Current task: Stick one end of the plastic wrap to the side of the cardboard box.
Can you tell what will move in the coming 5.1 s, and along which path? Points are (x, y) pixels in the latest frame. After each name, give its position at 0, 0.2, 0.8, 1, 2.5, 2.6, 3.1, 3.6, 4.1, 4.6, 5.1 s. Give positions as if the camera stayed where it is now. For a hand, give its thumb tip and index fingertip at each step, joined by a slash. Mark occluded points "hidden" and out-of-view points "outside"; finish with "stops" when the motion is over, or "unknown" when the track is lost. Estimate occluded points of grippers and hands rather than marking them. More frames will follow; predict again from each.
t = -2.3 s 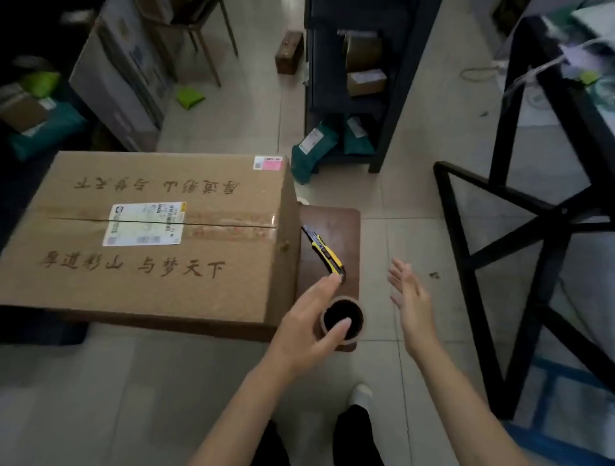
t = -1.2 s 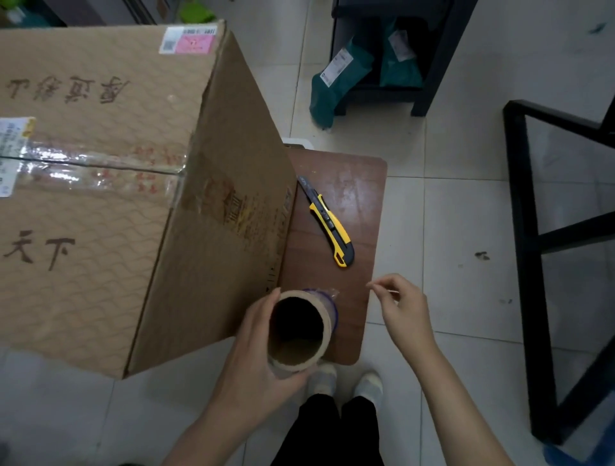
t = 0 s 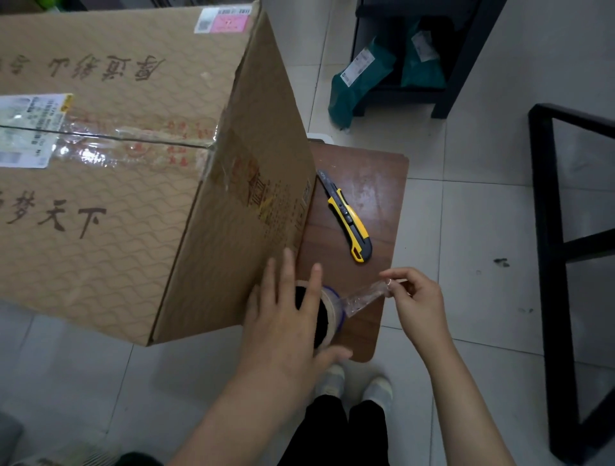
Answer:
roll of clear plastic wrap: (319, 315) (321, 316) (320, 320) (321, 322) (296, 306) (296, 308) stops
left hand: (352, 342)/(324, 254) (300, 343)/(347, 272) (322, 344)/(327, 257) (317, 336)/(315, 253) (304, 321)/(314, 311) (319, 362)/(311, 312) (329, 368)/(308, 294) (320, 325)/(300, 278) (322, 328)/(302, 279) (321, 353)/(299, 286) (316, 365)/(299, 287)
right hand: (391, 281)/(379, 276) (393, 284)/(383, 277) (396, 256)/(389, 242) (375, 256)/(378, 250) (303, 198)/(315, 182) (302, 200)/(329, 179) (300, 187)/(320, 173) (297, 189)/(321, 177) (327, 163)/(353, 147) (327, 241)/(315, 239) (303, 244)/(296, 238)

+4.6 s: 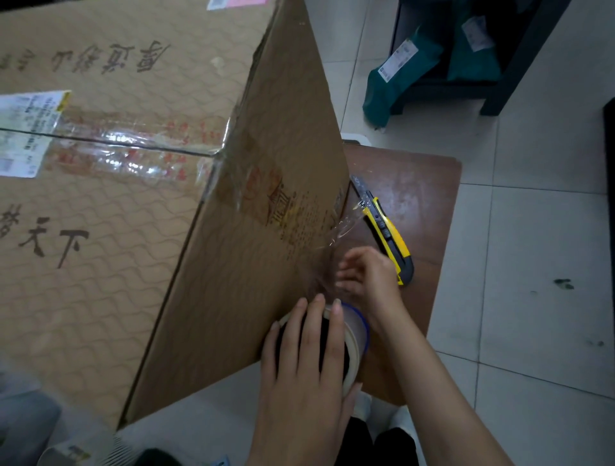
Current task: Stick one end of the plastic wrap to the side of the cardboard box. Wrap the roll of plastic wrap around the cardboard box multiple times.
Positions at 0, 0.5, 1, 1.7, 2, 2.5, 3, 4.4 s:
roll of clear plastic wrap: (325, 344) (322, 347) (319, 350) (314, 370) (317, 392) (294, 439) outside (122, 406)
left hand: (351, 401)/(326, 316) (344, 416)/(326, 318) (321, 404)/(334, 375) (330, 431)/(336, 389) (333, 439)/(328, 381) (268, 454)/(263, 377) (229, 458)/(223, 383) (78, 386)/(110, 353)
right hand: (360, 258)/(346, 256) (333, 262)/(325, 254) (378, 355)/(367, 346) (376, 389)/(368, 369) (380, 414)/(374, 378) (351, 457)/(355, 419) outside/(327, 448) (134, 436)/(186, 419)

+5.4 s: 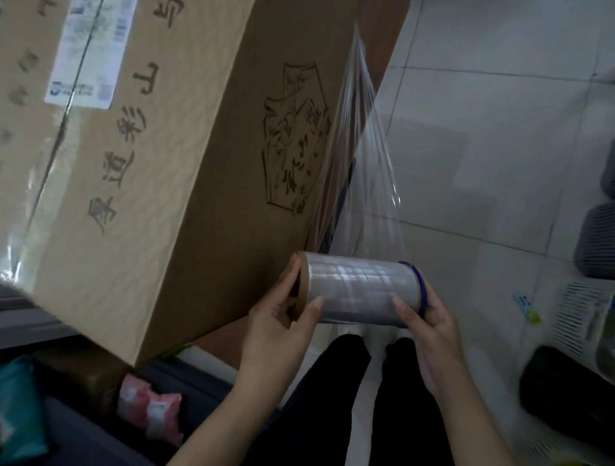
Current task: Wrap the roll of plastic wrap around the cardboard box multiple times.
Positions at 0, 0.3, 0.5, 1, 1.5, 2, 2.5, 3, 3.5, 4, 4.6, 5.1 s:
roll of clear plastic wrap: (357, 290) (333, 330) (319, 353) (241, 359) (213, 354) (187, 339) (143, 328) (107, 301) (76, 285) (53, 242) (81, 179) (84, 147)
left hand: (324, 298)/(309, 256) (296, 343)/(282, 308) (285, 374)/(271, 337) (201, 377)/(194, 322) (176, 355)/(180, 309) (146, 343)/(166, 298) (103, 342)/(124, 306) (64, 309)/(85, 295) (47, 279)/(52, 286) (34, 224)/(47, 229) (61, 157)/(78, 169) (71, 132)/(85, 148)
right hand: (392, 307)/(400, 271) (365, 344)/(373, 306) (355, 360)/(364, 325) (274, 367)/(292, 335) (243, 365)/(272, 338) (211, 357)/(245, 334) (172, 345)/(203, 331) (129, 321)/(166, 315) (89, 307)/(129, 313) (63, 260)/(94, 276) (84, 196)/(112, 215) (79, 165)/(115, 188)

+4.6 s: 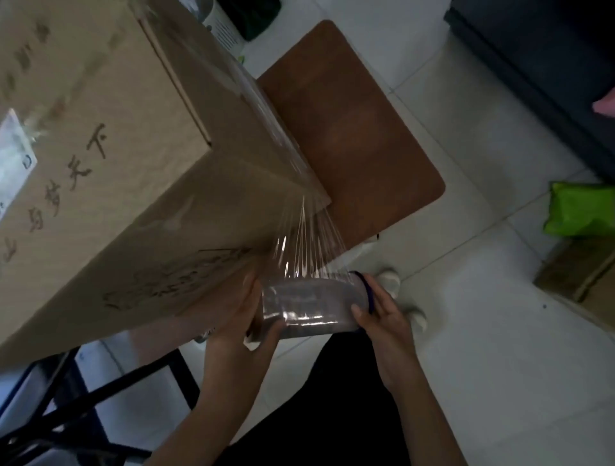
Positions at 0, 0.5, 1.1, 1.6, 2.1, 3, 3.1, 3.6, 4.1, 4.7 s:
roll of clear plastic wrap: (311, 306) (270, 322) (229, 341) (191, 365) (159, 376) (101, 392) (103, 384) (100, 385) (74, 369) (34, 315)
left hand: (283, 325)/(261, 278) (243, 326)/(228, 279) (200, 347)/(193, 303) (154, 381)/(144, 345) (111, 402)/(117, 357) (50, 433)/(52, 418) (48, 427)/(56, 414) (56, 416)/(75, 406) (20, 407)/(41, 402) outside/(9, 303)
right hand: (348, 309)/(355, 276) (307, 328)/(326, 296) (262, 352)/(273, 331) (228, 384)/(249, 357) (191, 400)/(229, 379) (149, 408)/(173, 393) (143, 405)/(173, 387) (129, 399)/(154, 381) (111, 385)/(134, 368) (62, 340)/(94, 332)

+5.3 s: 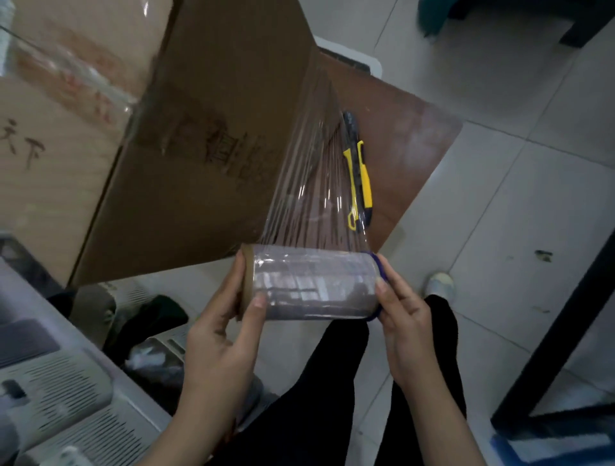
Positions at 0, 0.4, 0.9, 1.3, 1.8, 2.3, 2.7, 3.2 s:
roll of clear plastic wrap: (311, 283) (288, 329) (237, 343) (181, 333) (146, 301) (104, 292) (71, 254) (34, 217)
left hand: (262, 293)/(245, 249) (224, 345)/(224, 296) (169, 340)/(183, 299) (120, 321)/(143, 282) (104, 274)/(119, 253) (57, 269)/(79, 245) (31, 234)/(46, 219) outside/(5, 188)
right hand: (377, 285)/(376, 254) (341, 345)/(356, 303) (279, 370)/(315, 329) (216, 365)/(249, 334) (179, 334)/(201, 320) (139, 326)/(164, 314) (108, 292)/(123, 285) (66, 256)/(94, 248)

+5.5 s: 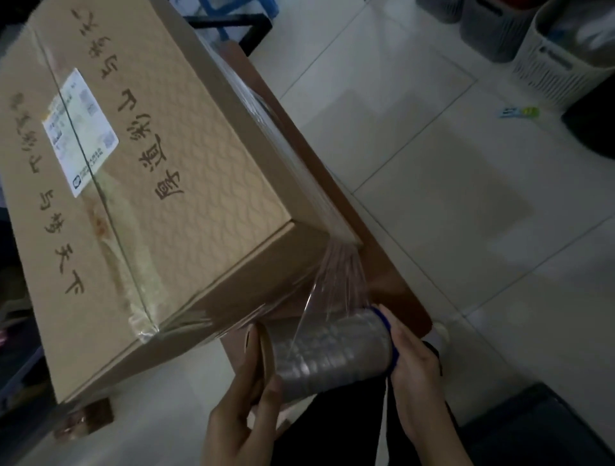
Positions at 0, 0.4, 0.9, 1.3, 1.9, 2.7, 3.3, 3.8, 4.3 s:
roll of clear plastic wrap: (325, 353) (266, 388) (195, 406) (144, 420) (119, 399) (112, 314) (83, 244) (62, 192) (61, 137)
right hand: (388, 320)/(376, 307) (336, 368)/(327, 355) unknown

